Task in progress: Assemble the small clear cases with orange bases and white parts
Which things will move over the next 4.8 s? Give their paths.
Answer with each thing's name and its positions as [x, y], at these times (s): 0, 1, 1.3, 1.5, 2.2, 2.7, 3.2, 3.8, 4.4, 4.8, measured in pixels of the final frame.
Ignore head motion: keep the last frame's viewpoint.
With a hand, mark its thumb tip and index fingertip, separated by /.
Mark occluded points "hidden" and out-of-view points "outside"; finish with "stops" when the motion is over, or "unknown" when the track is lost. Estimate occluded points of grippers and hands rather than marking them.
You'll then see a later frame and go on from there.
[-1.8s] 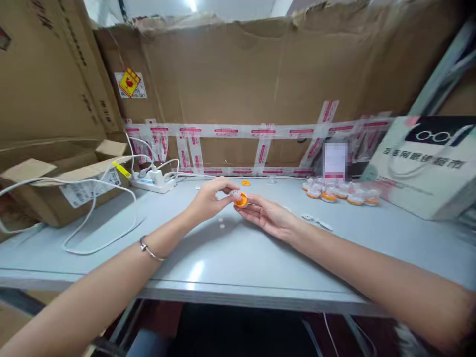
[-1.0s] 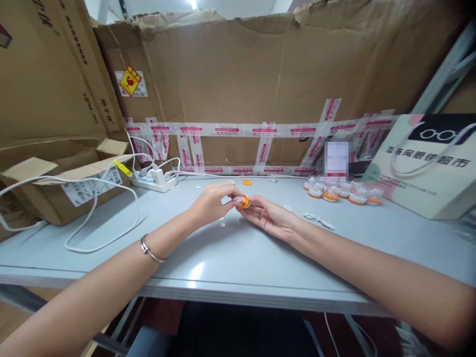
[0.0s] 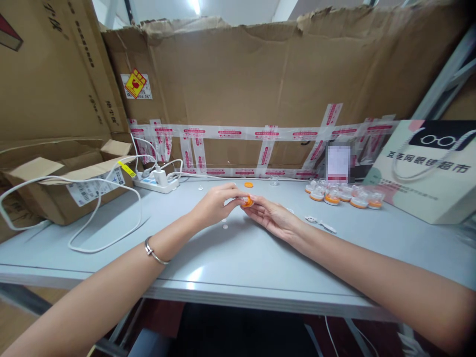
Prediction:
left hand: [245, 201]/[252, 197] [245, 202]/[246, 190] [245, 200]/[244, 190] [245, 201]/[242, 194] [244, 201]/[243, 195] [244, 205]/[247, 193] [243, 201]/[244, 192] [243, 200]/[244, 191] [237, 187]/[247, 188] [243, 200]/[248, 185]
right hand: [251, 197]/[247, 197] [253, 195]/[249, 193] [253, 193]/[249, 191] [253, 194]/[250, 192] [253, 197]/[248, 194] [253, 196]/[250, 193] [252, 195]/[247, 195] [247, 208]/[240, 206] [243, 208]/[236, 206] [246, 203]/[238, 200]

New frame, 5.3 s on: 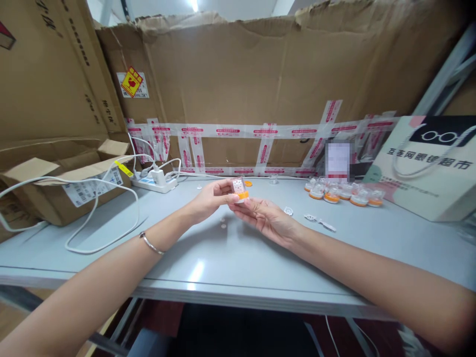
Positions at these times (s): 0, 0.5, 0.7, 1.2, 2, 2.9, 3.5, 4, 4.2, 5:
right hand: [245, 201]/[235, 199] [245, 201]/[239, 200] [244, 203]/[239, 200] [244, 202]/[238, 198] [248, 199]/[245, 199] [249, 200]/[248, 193] [248, 201]/[247, 195] [244, 201]/[240, 199] stops

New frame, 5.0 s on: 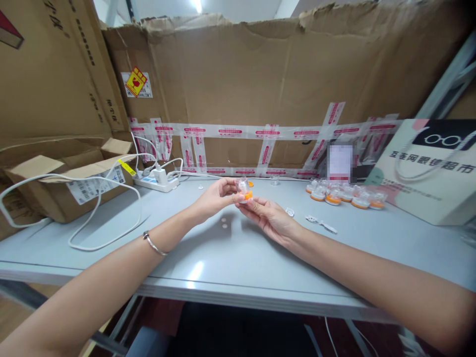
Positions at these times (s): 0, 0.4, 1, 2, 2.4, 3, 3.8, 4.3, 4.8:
clear case with orange base: [245, 191] [243, 194] [245, 197] [243, 197] [244, 200] [295, 190] [358, 205] [354, 200] [354, 200]
left hand: [246, 197]/[244, 185] [245, 201]/[243, 188] [241, 192]/[247, 177] [243, 194]/[249, 185] [244, 197]/[250, 187] [237, 194]/[241, 187] [240, 200]/[244, 197] [207, 175]/[209, 173] [202, 192]/[209, 190]
right hand: [247, 200]/[243, 199] [248, 199]/[241, 197] [248, 199]/[244, 194] [247, 198]/[239, 195] [245, 204]/[238, 201] [292, 192]/[298, 190] [354, 206]/[355, 201] [356, 201]/[356, 189] [340, 185]/[359, 175]

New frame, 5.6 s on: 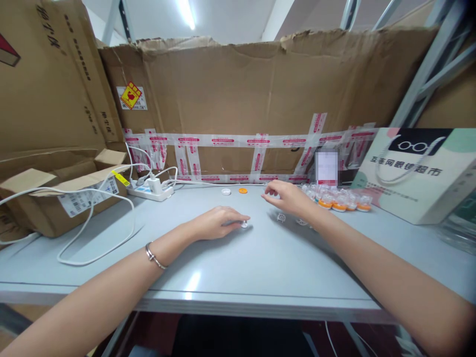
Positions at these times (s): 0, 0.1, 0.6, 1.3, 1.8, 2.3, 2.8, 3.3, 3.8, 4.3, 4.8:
orange round base: [243, 190] [243, 190] [243, 190] [243, 190] [242, 190] [244, 215] [244, 225] stops
left hand: [241, 225]/[252, 220] [232, 212]/[241, 206] [185, 215]/[188, 213] [186, 214]/[187, 213] [180, 213]/[185, 213] [184, 215]/[186, 213] [184, 215]/[186, 213] [183, 211]/[184, 214] [238, 219]/[240, 220] [240, 224]/[242, 226] [239, 227]/[242, 230]
right hand: [265, 196]/[267, 197] [265, 196]/[267, 197] [247, 226]/[245, 220] [255, 203]/[253, 205] [244, 191]/[243, 192] [254, 213]/[251, 217] [251, 225]/[246, 230] [248, 230]/[245, 231] [243, 229]/[241, 224] stops

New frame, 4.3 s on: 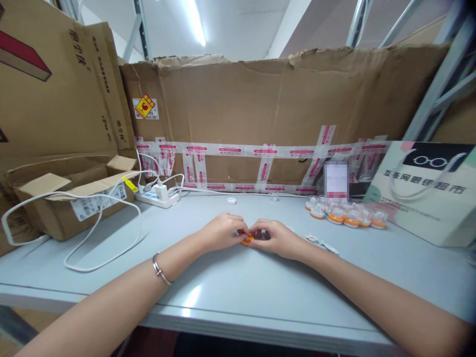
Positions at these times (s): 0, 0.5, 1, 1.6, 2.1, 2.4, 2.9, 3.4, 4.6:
left hand: [246, 237]/[248, 239] [245, 241]/[248, 243] [243, 241]/[250, 243] [242, 239]/[250, 241] [242, 239]/[249, 241] [241, 239]/[249, 241] [241, 240]/[248, 241] [241, 240]/[250, 242] [226, 240]/[230, 238]
right hand: [249, 243]/[246, 238] [247, 243]/[246, 241] [249, 243]/[243, 239] [249, 243]/[244, 239] [250, 243]/[244, 239] [249, 243]/[244, 239] [249, 244]/[244, 239] [249, 244]/[244, 241] [250, 245]/[240, 227]

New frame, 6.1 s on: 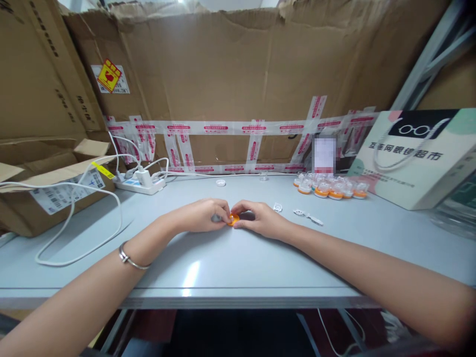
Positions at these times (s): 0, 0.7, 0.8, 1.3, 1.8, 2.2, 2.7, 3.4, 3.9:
small white gear: hidden [217, 230] [218, 227] [233, 201] [239, 207] [236, 218] [235, 220] [235, 221] hidden
left hand: [224, 224]/[232, 228] [217, 233]/[219, 225] [217, 230]/[219, 227] [230, 204]/[230, 202] [233, 212]/[231, 202] [237, 228]/[232, 217] [236, 228]/[233, 218] [230, 227]/[230, 215] [226, 226]/[234, 224]
right hand: [236, 226]/[231, 216] [235, 229]/[233, 212] [236, 219]/[235, 206] [240, 206]/[235, 199] [243, 208]/[239, 209] [239, 219]/[235, 222] [241, 223]/[234, 226] [242, 223]/[234, 221] [241, 226]/[231, 223]

